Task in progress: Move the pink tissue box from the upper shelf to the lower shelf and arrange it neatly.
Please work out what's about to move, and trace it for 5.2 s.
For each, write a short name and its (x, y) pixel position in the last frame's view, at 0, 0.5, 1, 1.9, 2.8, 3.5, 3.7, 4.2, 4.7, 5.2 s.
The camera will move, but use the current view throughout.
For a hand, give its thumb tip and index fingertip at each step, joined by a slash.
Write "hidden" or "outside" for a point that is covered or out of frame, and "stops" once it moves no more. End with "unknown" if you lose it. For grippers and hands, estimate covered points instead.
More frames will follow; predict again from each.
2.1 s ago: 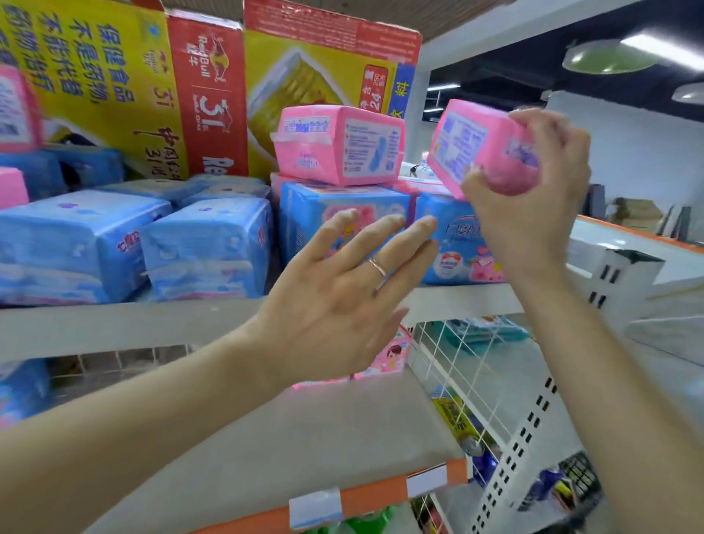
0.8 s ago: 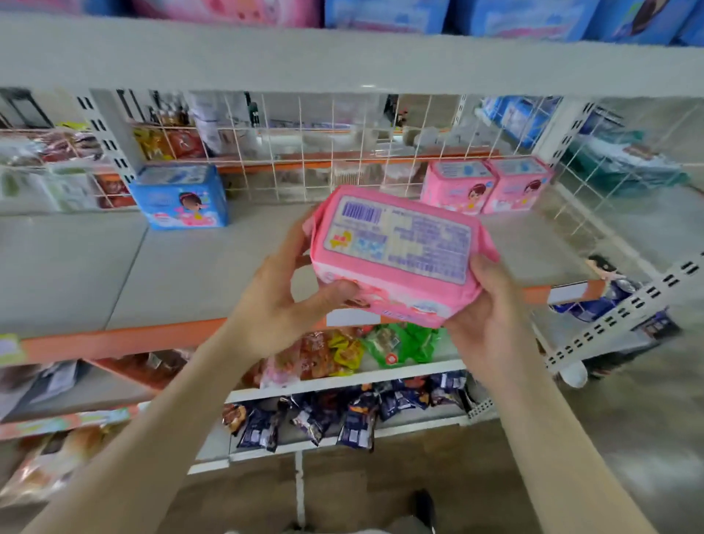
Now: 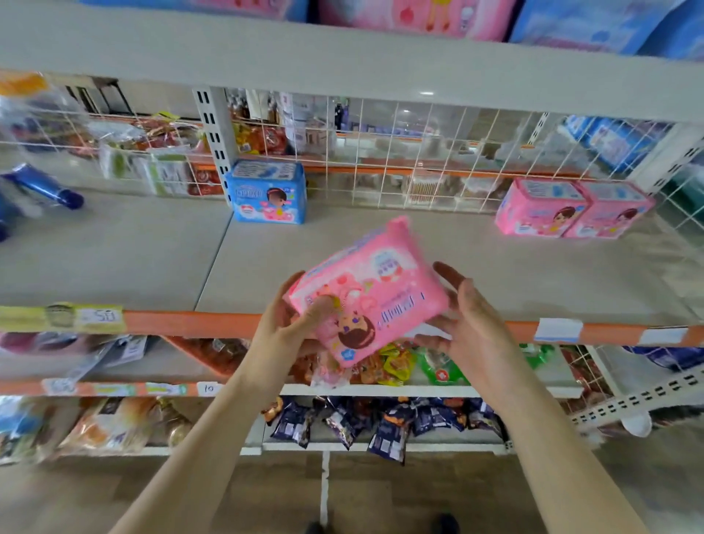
pink tissue pack: (368, 293) (406, 281) (435, 329) (668, 320) (685, 272) (643, 252) (639, 245) (629, 232) (622, 229) (629, 232)
left hand: (333, 304)/(323, 280) (411, 347)/(386, 320) (413, 351)/(395, 295) (689, 325)/(643, 304) (655, 286)/(660, 277) (627, 265)/(611, 259) (617, 261)/(608, 260) (605, 253)/(598, 255) (600, 249)/(586, 252) (643, 237)/(614, 244)
right hand: (455, 286)/(426, 266) (424, 325)/(445, 274) (461, 343)/(480, 254) outside/(703, 310) outside (667, 268)/(666, 247) (660, 262)/(661, 243) (662, 247)/(649, 244) (647, 245)/(641, 241) (700, 238)/(698, 218)

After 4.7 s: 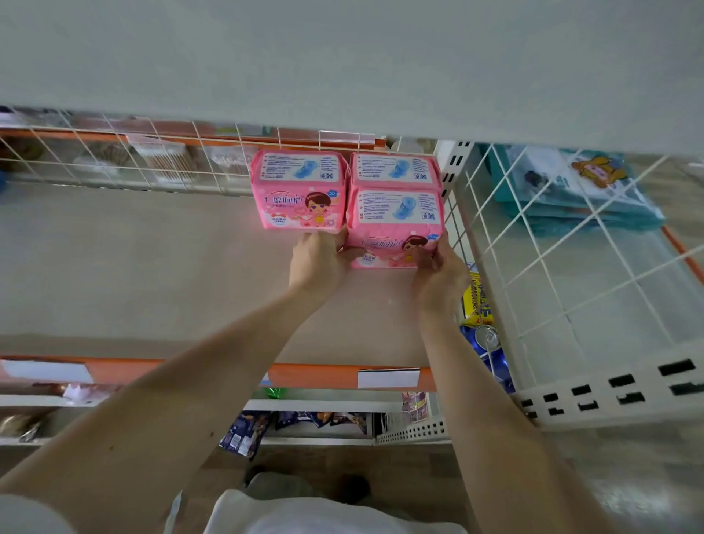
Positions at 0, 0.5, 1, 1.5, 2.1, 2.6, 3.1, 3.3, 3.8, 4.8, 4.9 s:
pink tissue pack: hidden hidden hidden hidden hidden hidden hidden hidden hidden (194, 367) (212, 364)
left hand: (361, 253)/(347, 255) (360, 246)/(339, 251) (307, 326)/(283, 277) outside/(32, 293) unknown
right hand: (421, 249)/(422, 241) (421, 252)/(450, 218) (325, 282)/(347, 223) (92, 356)/(108, 265) unknown

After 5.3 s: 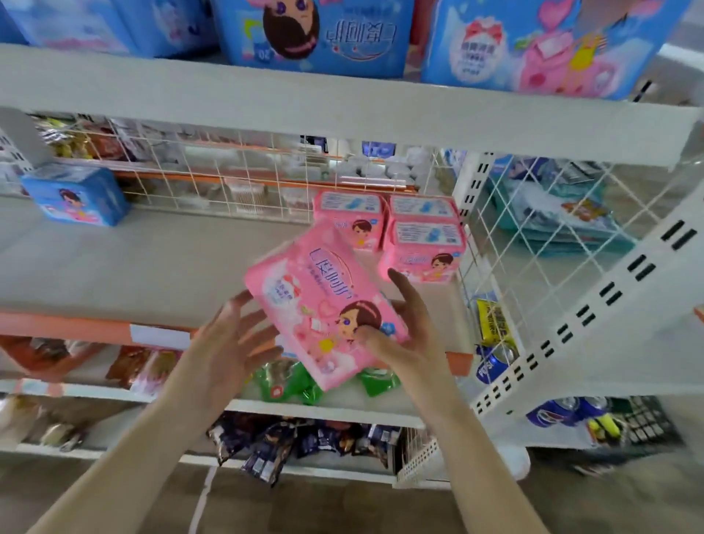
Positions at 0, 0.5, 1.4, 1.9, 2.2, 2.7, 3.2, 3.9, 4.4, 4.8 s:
pink tissue pack: (327, 305) (263, 284) (165, 262) (252, 285) (300, 284) (341, 256) (351, 245) stops
left hand: (245, 305)/(272, 293) (226, 269)/(235, 282) (129, 278)/(145, 253) (221, 311)/(225, 269) (270, 305)/(271, 263) (318, 275)/(311, 246) (325, 260)/(319, 245) (342, 258)/(304, 220) (345, 251)/(326, 219) (345, 255)/(321, 227)
right hand: (351, 341)/(380, 275) (312, 255)/(304, 280) (194, 283)/(223, 236) (278, 307)/(291, 266) (323, 307)/(333, 281) (363, 273)/(374, 255) (377, 262)/(379, 264) (407, 260)/(450, 226) (398, 252)/(434, 226) (399, 257)/(436, 228)

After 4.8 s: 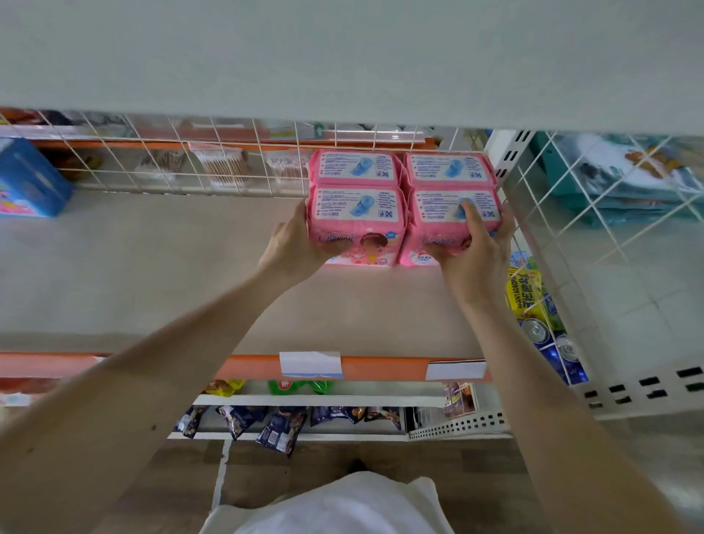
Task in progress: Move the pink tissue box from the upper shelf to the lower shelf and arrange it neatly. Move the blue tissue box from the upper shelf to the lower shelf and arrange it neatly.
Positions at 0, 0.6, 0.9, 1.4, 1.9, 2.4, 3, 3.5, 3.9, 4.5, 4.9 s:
left hand: (355, 243)/(321, 206) (369, 218)/(331, 187) (367, 233)/(330, 189) (316, 290)/(279, 220) (92, 332)/(65, 263) outside outside unknown
right hand: (424, 242)/(469, 200) (420, 238)/(451, 203) (421, 241)/(451, 201) (330, 272)/(369, 218) (117, 321)/(155, 250) outside outside unknown

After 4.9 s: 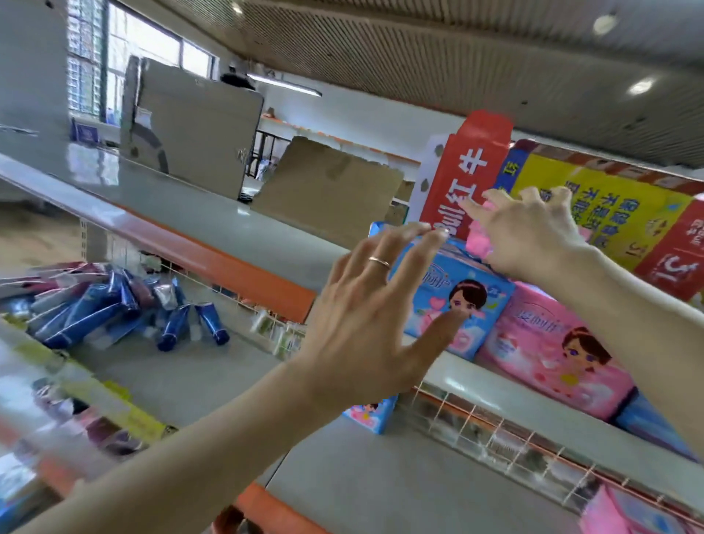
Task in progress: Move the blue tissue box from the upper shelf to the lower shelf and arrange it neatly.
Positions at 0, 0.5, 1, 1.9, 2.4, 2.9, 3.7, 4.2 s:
pink tissue pack: (512, 235) (540, 199) (629, 470) outside outside outside outside outside
left hand: (460, 304)/(434, 236) (417, 322)/(406, 264) (615, 471)/(553, 344) outside outside outside outside outside
right hand: (492, 251)/(468, 194) (522, 216)/(533, 133) outside outside outside outside outside outside

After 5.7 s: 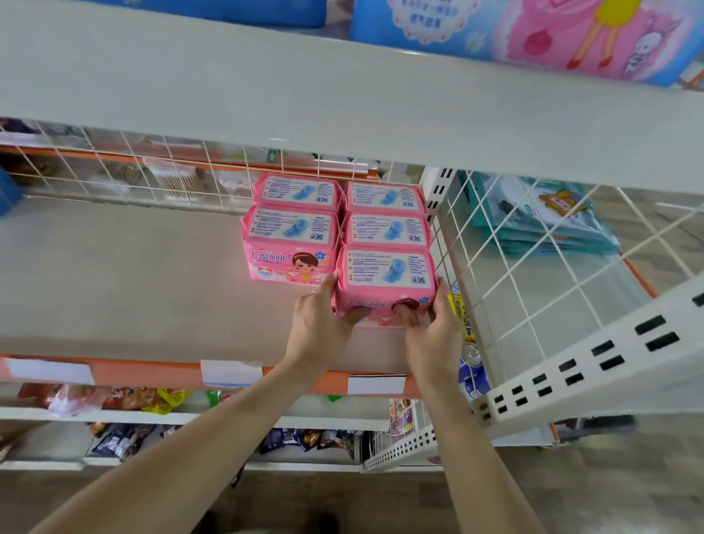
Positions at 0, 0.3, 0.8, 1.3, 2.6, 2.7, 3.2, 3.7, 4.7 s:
left hand: (369, 306)/(343, 275) (366, 305)/(344, 276) (360, 327)/(320, 269) (226, 367)/(199, 309) unknown
right hand: (400, 306)/(431, 275) (402, 301)/(433, 273) (384, 324)/(449, 289) (262, 337)/(303, 274) unknown

